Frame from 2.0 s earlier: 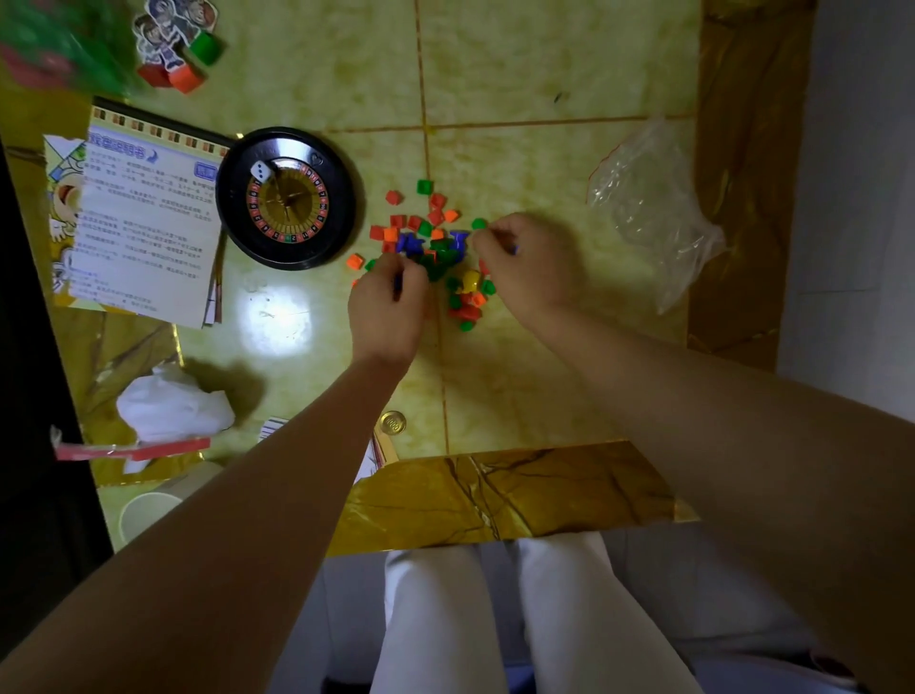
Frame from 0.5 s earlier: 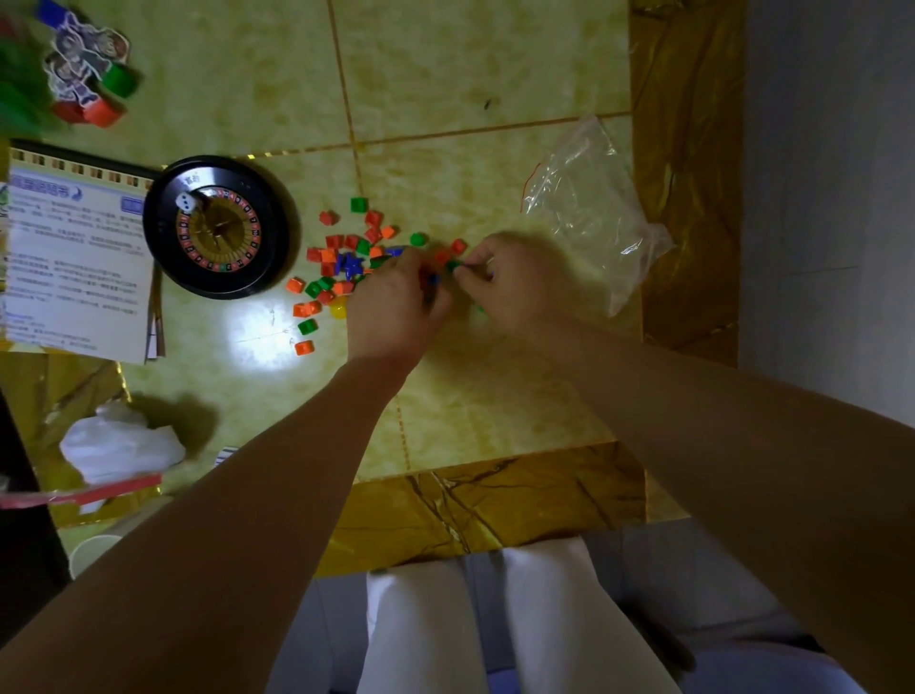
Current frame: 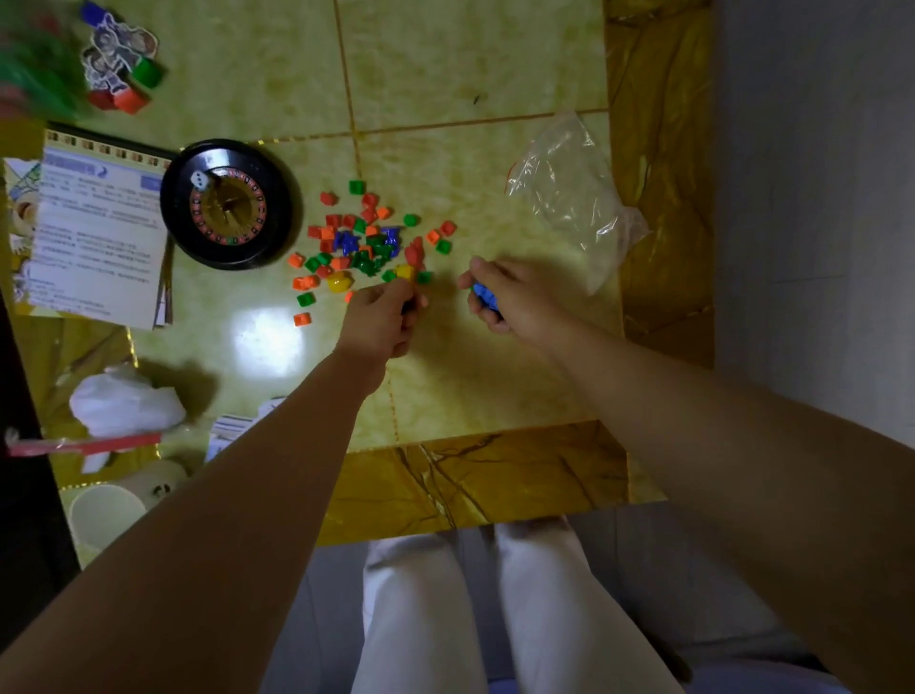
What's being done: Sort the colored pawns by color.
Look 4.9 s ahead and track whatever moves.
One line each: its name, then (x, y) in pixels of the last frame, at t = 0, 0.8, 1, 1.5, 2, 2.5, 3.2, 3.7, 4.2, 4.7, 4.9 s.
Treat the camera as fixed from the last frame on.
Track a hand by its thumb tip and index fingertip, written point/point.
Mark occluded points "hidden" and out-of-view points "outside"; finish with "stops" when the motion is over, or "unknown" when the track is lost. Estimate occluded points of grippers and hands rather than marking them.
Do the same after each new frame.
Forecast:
bunch of small blue house pawns: (485, 296) (447, 399) (432, 413) (418, 432) (418, 438) (413, 436) (407, 436) (407, 429) (407, 418) (398, 408) (400, 410)
left hand: (409, 294)/(420, 307) (386, 430)/(392, 415) (385, 450)/(390, 435) (390, 449)/(388, 435) (385, 463)/(377, 431) (391, 460)/(387, 417) (405, 472)/(386, 475) (392, 455)/(371, 411) (395, 438)/(383, 400) (398, 428)/(371, 378) (366, 401)/(366, 370)
right hand: (473, 263)/(463, 288) (430, 406)/(423, 403) (427, 424)/(420, 417) (420, 448)/(404, 434) (437, 465)/(412, 429) (424, 456)/(423, 414) (422, 459)/(430, 438) (424, 452)/(421, 415) (415, 443)/(414, 405) (416, 422)/(418, 374) (458, 336)/(462, 311)

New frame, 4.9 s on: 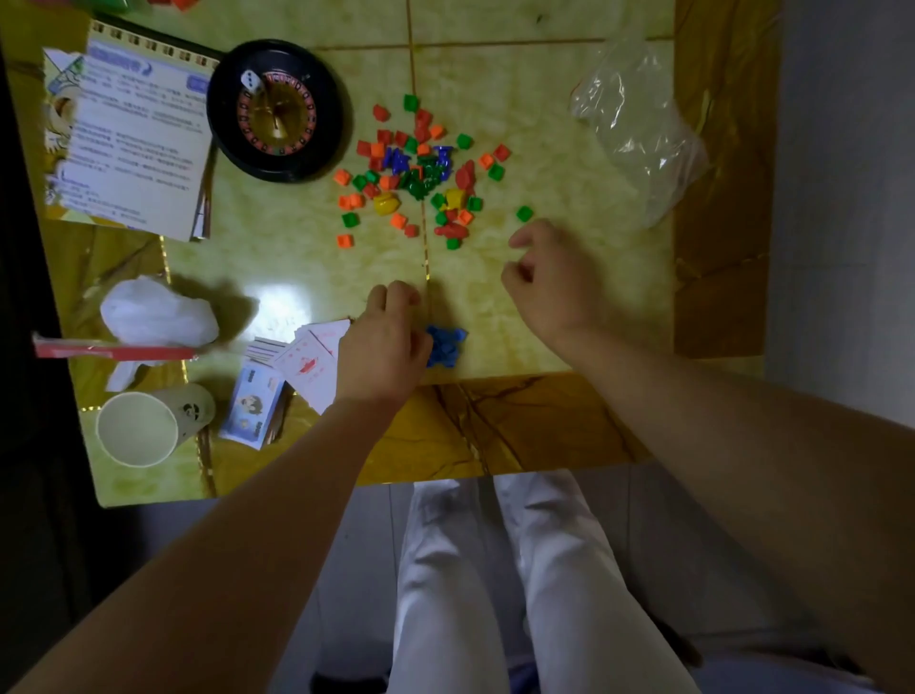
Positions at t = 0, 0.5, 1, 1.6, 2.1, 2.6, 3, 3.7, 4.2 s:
bunch of small green house pawns: hidden hidden hidden (535, 175) (514, 176) (512, 150) (493, 118) (484, 126) (434, 150)
left hand: (410, 329)/(411, 298) (468, 230)/(442, 236) (391, 218)/(420, 215) (427, 206)/(417, 209) (423, 219)/(403, 217) (375, 201)/(391, 210) (426, 195)/(423, 178) (386, 211)/(406, 204) (297, 188)/(321, 201)
right hand: (510, 264)/(514, 239) (528, 204)/(532, 204) (473, 210)/(475, 189) (527, 160)/(521, 173) (481, 182)/(504, 169) (509, 145)/(490, 153) (470, 118)/(463, 135) (481, 108)/(466, 121) (417, 153)/(401, 175)

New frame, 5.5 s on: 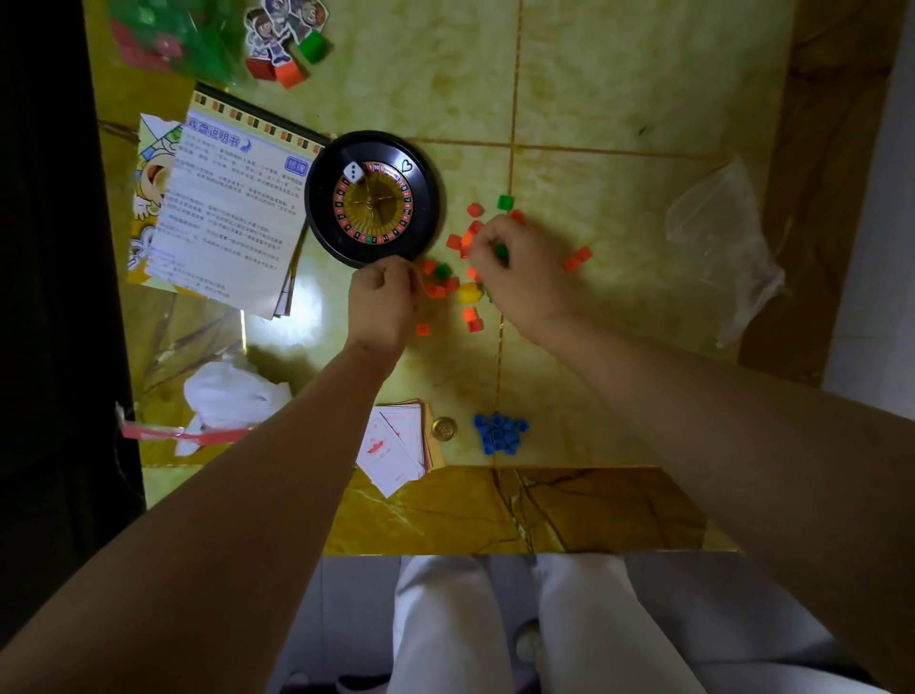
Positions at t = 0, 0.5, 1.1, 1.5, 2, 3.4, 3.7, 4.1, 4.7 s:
bunch of small green house pawns: (500, 253) (562, 246) (537, 221) (521, 205) (575, 213) hidden (605, 416) (603, 424) (596, 426)
left hand: (397, 280)/(416, 291) (441, 265)/(445, 252) (438, 241)/(449, 269) (458, 226)/(485, 231) (498, 231)/(513, 218) (551, 442)/(562, 417) (554, 429)/(563, 413) (563, 442)/(568, 411) (552, 468)/(569, 410)
right hand: (477, 244)/(473, 257) (569, 225)/(541, 239) (548, 198)/(526, 212) (510, 208)/(512, 200) (582, 199)/(568, 218) (619, 422)/(607, 425) (621, 433)/(607, 416) (629, 459)/(612, 421) (619, 455)/(635, 409)

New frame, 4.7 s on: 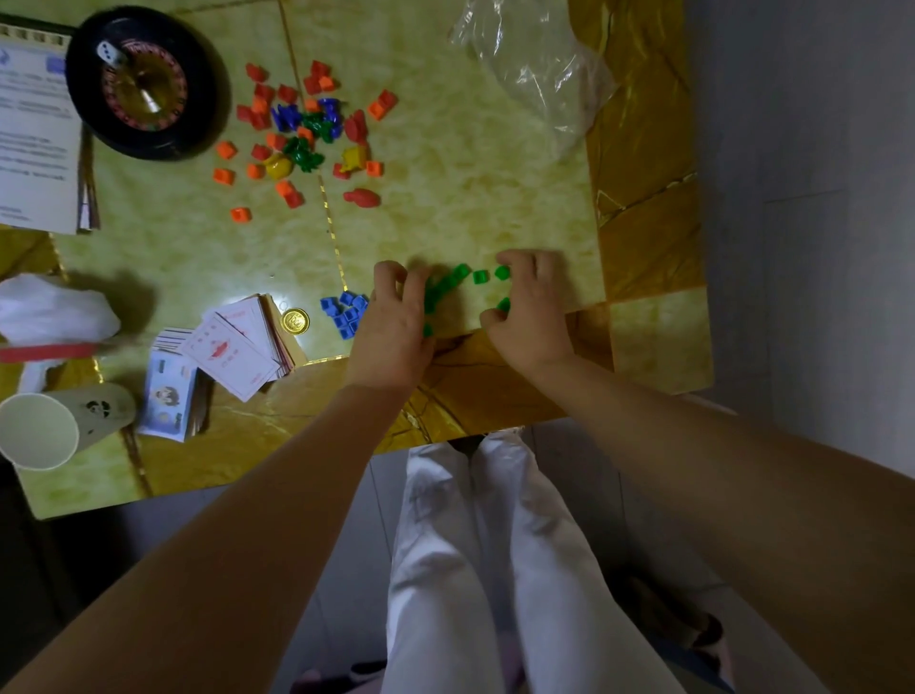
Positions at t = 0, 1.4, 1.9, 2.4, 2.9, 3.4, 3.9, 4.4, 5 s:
bunch of small orange house pawns: hidden hidden hidden hidden (383, 133) (373, 98) (373, 50) (343, 74) (321, 53)
left hand: (425, 343)/(421, 272) (430, 315)/(433, 247) (408, 301)/(408, 256) (296, 197)/(262, 190) (263, 167)/(262, 171) (310, 115)/(288, 105) (243, 94)/(261, 102) (301, 84)/(282, 95) (197, 105)/(232, 102)
right hand: (490, 311)/(497, 259) (466, 289)/(446, 245) (475, 256)/(463, 229) (368, 165)/(361, 143) (390, 116)/(370, 132) (377, 124)/(367, 97) (363, 24)/(344, 48) (319, 76)/(331, 73) (322, 49)/(300, 47)

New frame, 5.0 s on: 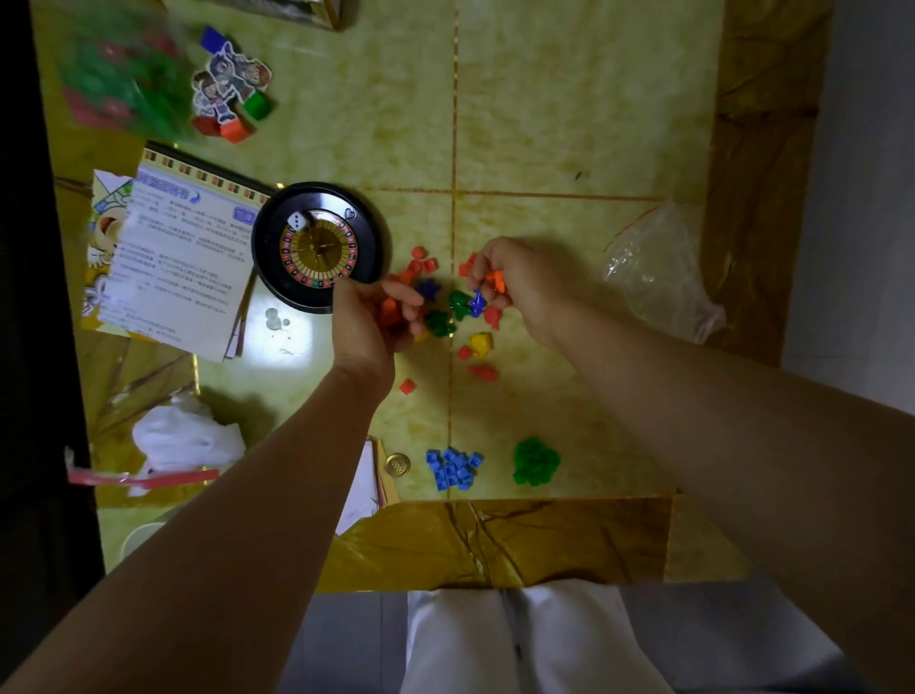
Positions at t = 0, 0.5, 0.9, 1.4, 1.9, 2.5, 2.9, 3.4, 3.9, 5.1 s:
bunch of small orange house pawns: (496, 280) (369, 314) (367, 313) (349, 335) (418, 272) (423, 290) (427, 302) (327, 362) (348, 365) (534, 424)
left hand: (371, 292)/(412, 309) (365, 309)/(356, 310) (367, 305)/(366, 306) (332, 302)/(340, 346) (334, 328)/(359, 340) (335, 329)/(355, 343) (322, 348)/(337, 352) (350, 341)/(357, 350) (355, 349)/(340, 351) (522, 401)/(544, 412)
right hand: (493, 268)/(482, 278) (428, 297)/(427, 298) (415, 279)/(402, 265) (396, 295)/(404, 280) (419, 258)/(417, 270) (404, 312)/(415, 298) (428, 277)/(417, 298) (383, 331)/(395, 315) (381, 313)/(398, 308) (598, 406)/(591, 420)

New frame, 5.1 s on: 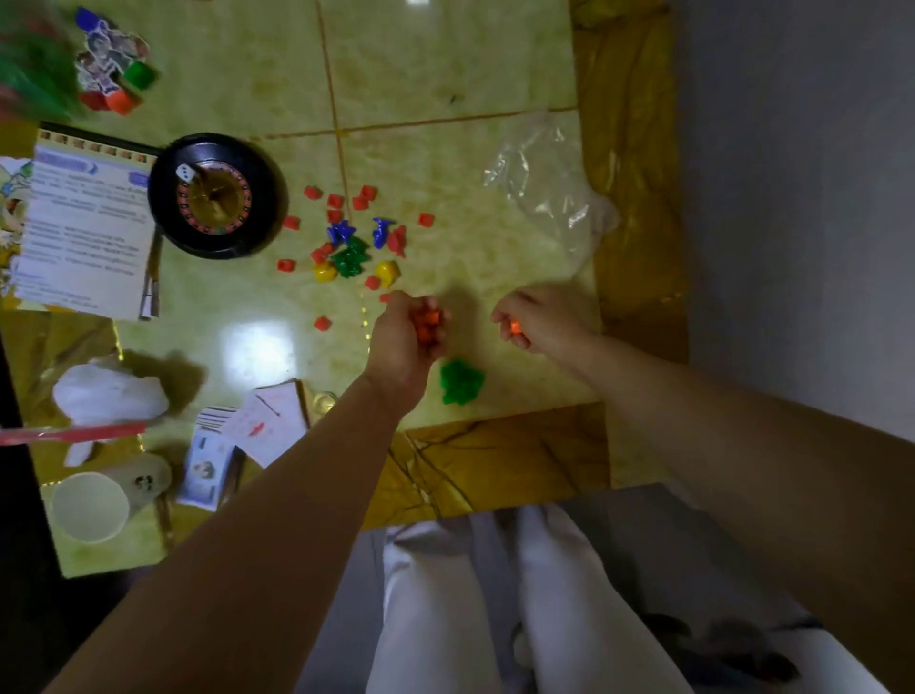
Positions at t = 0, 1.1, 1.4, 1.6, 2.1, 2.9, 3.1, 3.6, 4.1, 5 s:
bunch of small orange house pawns: (427, 323) (548, 357) (550, 363) (548, 365) (543, 363) (536, 369) stops
left hand: (421, 310)/(437, 312) (531, 370)/(527, 351) (536, 379)/(532, 337) (519, 390)/(509, 343) (523, 388)/(515, 345) (528, 385)/(525, 341) (527, 382)/(520, 343) (337, 334)/(320, 312) (329, 307)/(325, 305) (369, 267)/(361, 257)
right hand: (501, 309)/(494, 322) (577, 370)/(552, 347) (582, 384)/(557, 345) (590, 383)/(591, 336) (560, 383)/(559, 338) (557, 375)/(542, 340) (558, 366)/(546, 337) (444, 305)/(436, 297) (374, 304)/(384, 300) (413, 227)/(419, 208)

